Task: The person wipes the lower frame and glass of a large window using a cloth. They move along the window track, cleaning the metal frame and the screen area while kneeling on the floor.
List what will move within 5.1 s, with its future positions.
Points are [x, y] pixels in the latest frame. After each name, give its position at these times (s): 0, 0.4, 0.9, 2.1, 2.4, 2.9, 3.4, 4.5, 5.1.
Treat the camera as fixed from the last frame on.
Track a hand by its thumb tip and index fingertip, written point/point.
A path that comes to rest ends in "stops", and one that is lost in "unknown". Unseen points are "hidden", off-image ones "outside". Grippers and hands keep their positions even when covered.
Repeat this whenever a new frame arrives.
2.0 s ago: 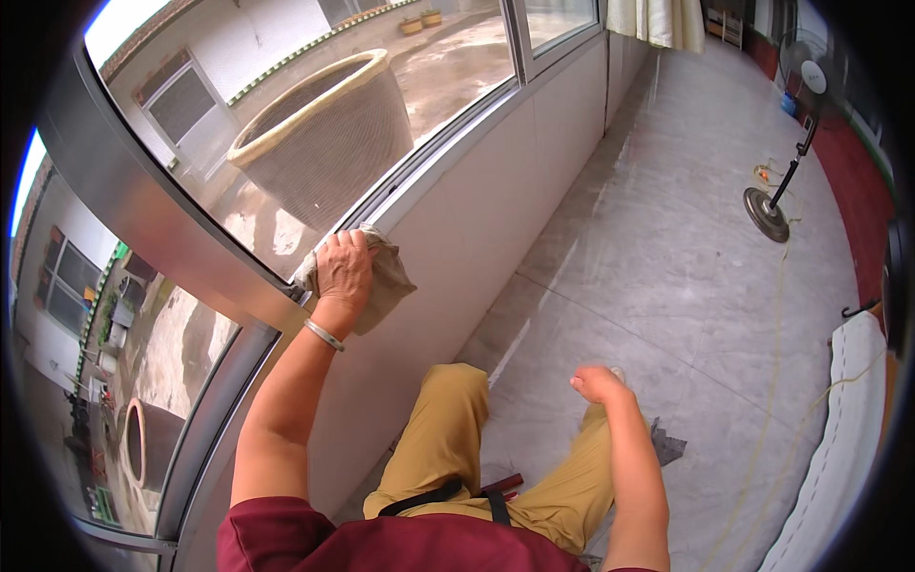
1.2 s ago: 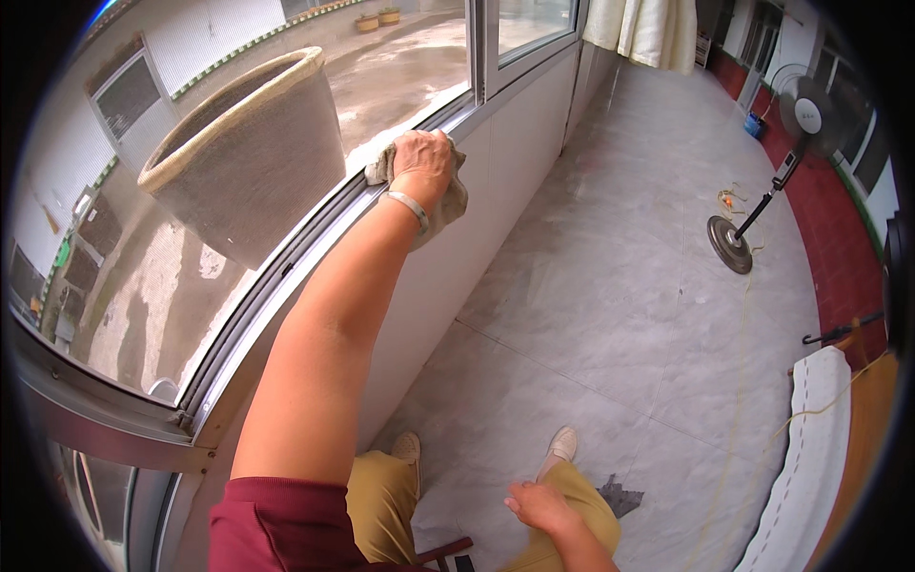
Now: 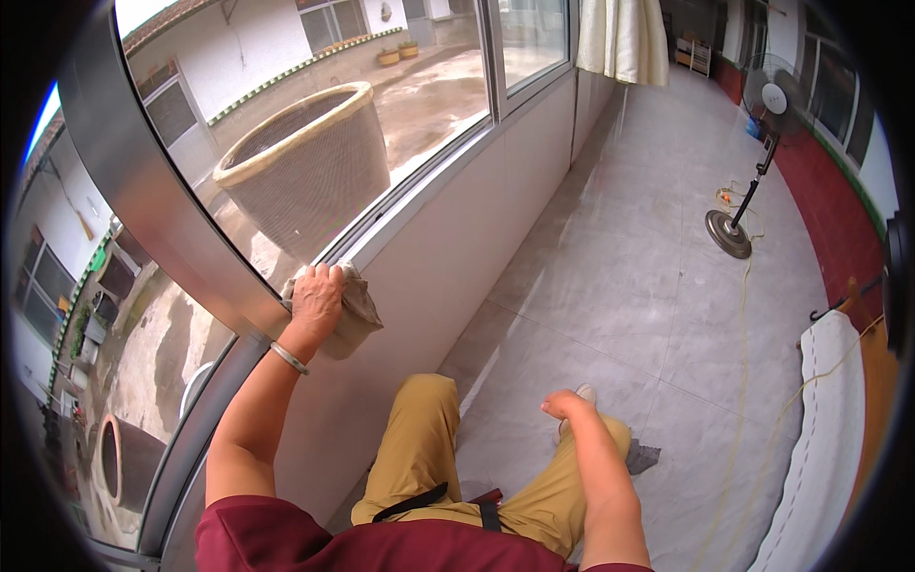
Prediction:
grey-beige cleaning cloth: [343, 309] [335, 322] [385, 261] [429, 210] [430, 205] [429, 200] [433, 206] [474, 171] [459, 173]
small dark red stool: [488, 498] [488, 498] [487, 497] [494, 483] [527, 450] [576, 392] [583, 395] [574, 394] hidden
left hand: [342, 287]/[336, 279] [325, 294]/[323, 289] [393, 234]/[382, 224] [431, 192]/[424, 183] [429, 196]/[427, 184] [429, 194]/[429, 187] [436, 194]/[432, 185] [480, 146]/[477, 146] [463, 153]/[457, 144]
right hand: [542, 404]/[550, 407] [538, 446]/[544, 445] [457, 523]/[458, 521] [523, 465]/[523, 467] [519, 456]/[518, 460] [572, 410]/[572, 416] [576, 409]/[578, 412] [570, 402]/[576, 411] unknown

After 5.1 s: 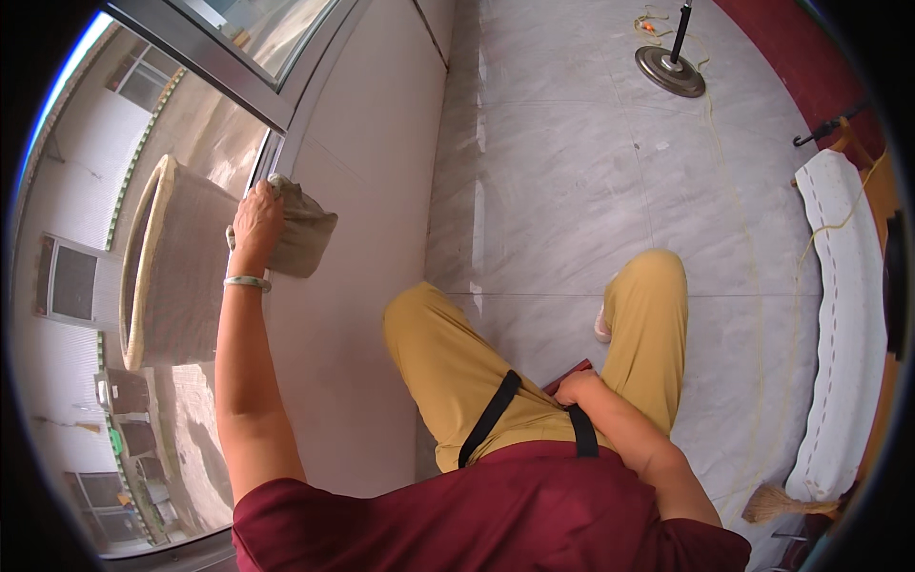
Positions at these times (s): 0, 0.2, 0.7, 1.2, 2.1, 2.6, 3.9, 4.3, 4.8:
grey-beige cleaning cloth: [293, 229] [281, 307] [287, 457] [285, 372] [287, 270] [303, 183] [294, 258] [285, 427] [300, 505]
left hand: [281, 201]/[268, 194] [262, 286]/[250, 278] [265, 449]/[249, 437] [268, 339]/[246, 330] [274, 243]/[257, 240] [294, 157]/[276, 157] [277, 237]/[264, 231] [264, 424]/[249, 416] [278, 500]/[257, 493]

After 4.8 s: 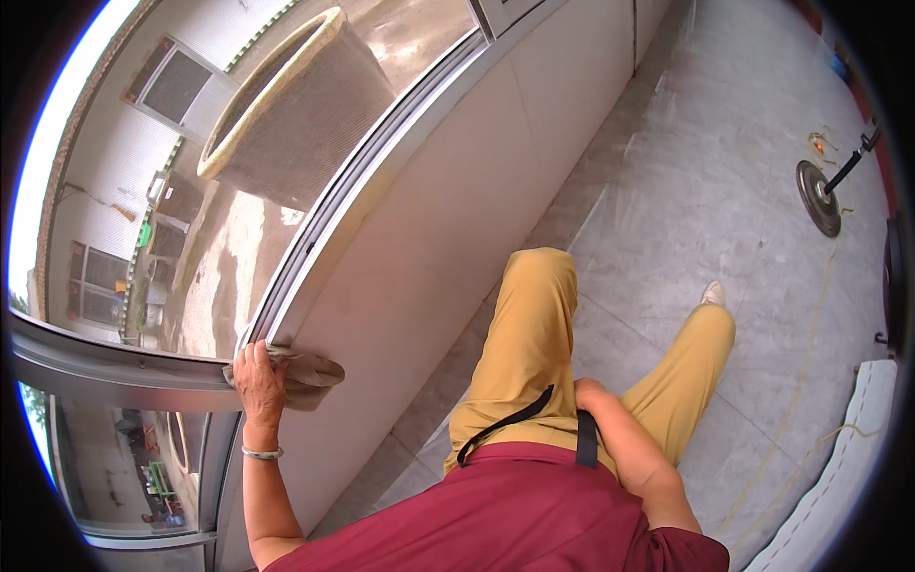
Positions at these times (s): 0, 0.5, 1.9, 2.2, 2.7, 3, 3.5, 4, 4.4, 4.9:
grey-beige cleaning cloth: [297, 378] [339, 295] [438, 149] [361, 252] [313, 285] [316, 272] [320, 271] [388, 163] [451, 86] [464, 65]
left hand: [279, 362]/[264, 345] [330, 268]/[313, 253] [434, 118]/[420, 111] [348, 231]/[335, 221] [296, 265]/[277, 247] [310, 266]/[291, 244] [319, 304]/[312, 253] [412, 170]/[398, 137] [487, 82]/[469, 70] [499, 58]/[481, 50]
right hand: [558, 398]/[569, 395] [556, 398]/[563, 396] [560, 392]/[565, 392] [574, 395]/[573, 393] [570, 394]/[576, 389] [560, 393]/[574, 388] [561, 398]/[573, 395] [559, 399]/[567, 399] [555, 398]/[555, 399] [534, 389]/[533, 390]

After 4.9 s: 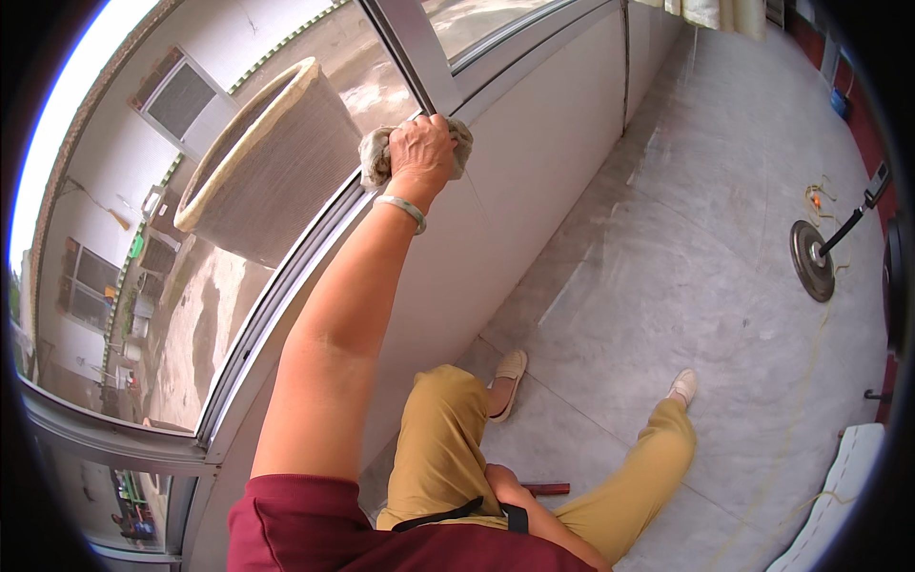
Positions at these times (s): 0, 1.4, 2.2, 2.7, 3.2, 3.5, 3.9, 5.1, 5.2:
grey-beige cleaning cloth: [415, 152] [226, 427] [271, 342] [352, 225] [415, 146] [416, 152] [364, 215] [225, 427] [226, 426]
left hand: [454, 142]/[435, 133] [236, 446]/[220, 431] [297, 338]/[281, 330] [392, 213]/[374, 202] [456, 139]/[434, 128] [442, 145]/[432, 136] [388, 212]/[376, 201] [237, 430]/[230, 427] [241, 425]/[233, 423]
right hand: [479, 477]/[480, 476] [523, 472]/[526, 471] [508, 474]/[515, 471] [498, 483]/[503, 476] [488, 470]/[489, 469] [505, 471]/[510, 470] [516, 473]/[522, 472] [526, 462]/[537, 453] [520, 443]/[527, 436]

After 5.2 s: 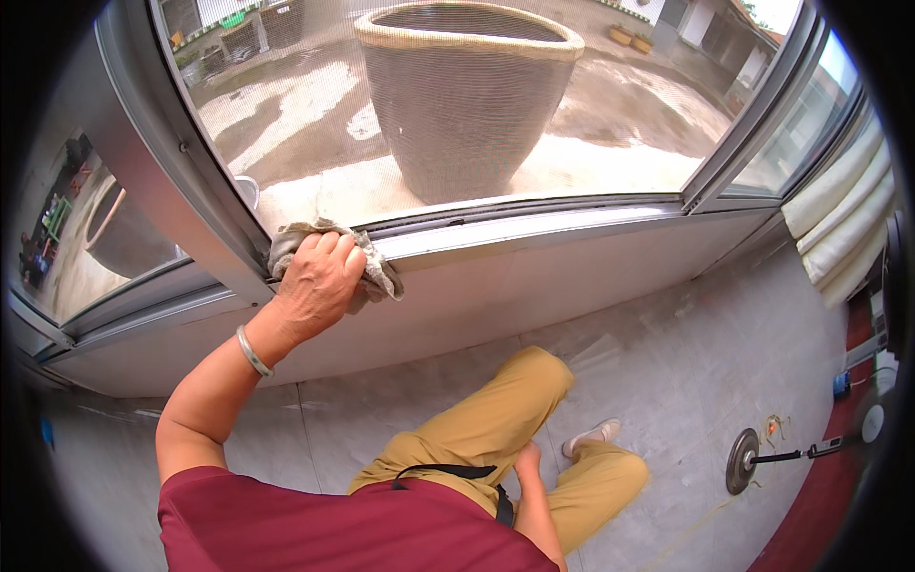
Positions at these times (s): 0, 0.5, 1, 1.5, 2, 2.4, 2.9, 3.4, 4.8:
grey-beige cleaning cloth: [337, 263] [451, 228] [446, 228] [342, 261] [341, 263] [506, 230] [657, 212] [626, 214] [316, 264]
left hand: [359, 276]/[354, 267] [489, 244]/[486, 236] [251, 215]/[180, 195] [212, 198]/[141, 204] [195, 213]/[136, 219] [189, 217]/[146, 213] [196, 207]/[137, 215] [207, 205]/[140, 211] [216, 201]/[145, 206]
right hand: [512, 440]/[516, 438] [566, 329]/[568, 316] [465, 270]/[465, 226] [320, 292]/[313, 264] [329, 289]/[328, 273] [501, 251]/[512, 234] [668, 213]/[669, 212] [625, 219]/[629, 222] [296, 287]/[294, 272]

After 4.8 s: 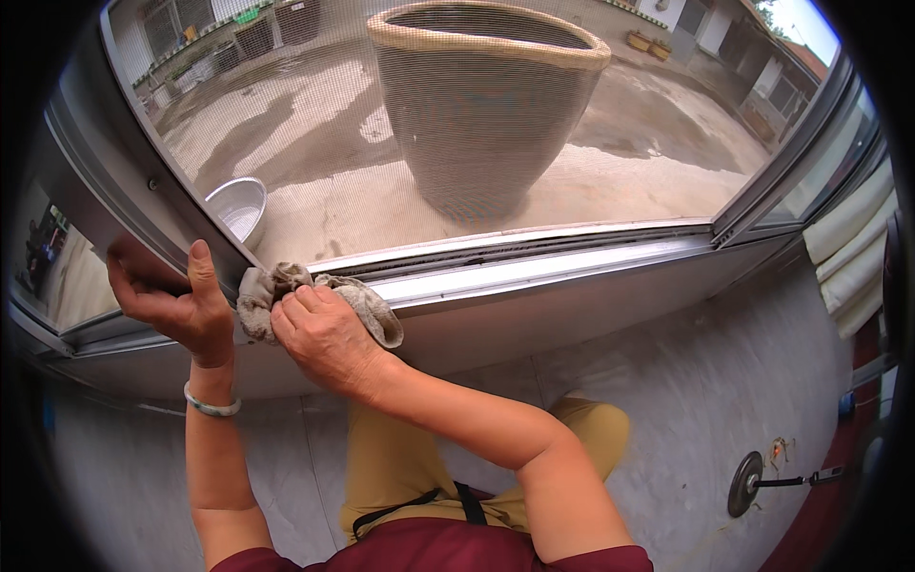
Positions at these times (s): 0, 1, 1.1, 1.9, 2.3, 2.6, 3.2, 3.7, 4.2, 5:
grey-beige cleaning cloth: [312, 305] [673, 241] [677, 240] [591, 260] [460, 280] [339, 310] [353, 302] [519, 259] [649, 237] [545, 262]
left hand: [193, 243]/[116, 255] [160, 252]/[112, 256] [160, 254]/[111, 257] [159, 283]/[120, 265] [156, 286]/[129, 264] [154, 288]/[137, 258] [160, 272]/[147, 253] [165, 264]/[147, 252] [170, 265]/[158, 247] [206, 236]/[148, 251]
right hand: [291, 331]/[288, 314] [682, 242]/[690, 230] [684, 240]/[692, 228] [591, 269]/[600, 259] [428, 312]/[442, 279] [298, 334]/[298, 321] [332, 323]/[335, 314] [526, 270]/[539, 264] [664, 234]/[663, 231] [524, 268]/[535, 270]

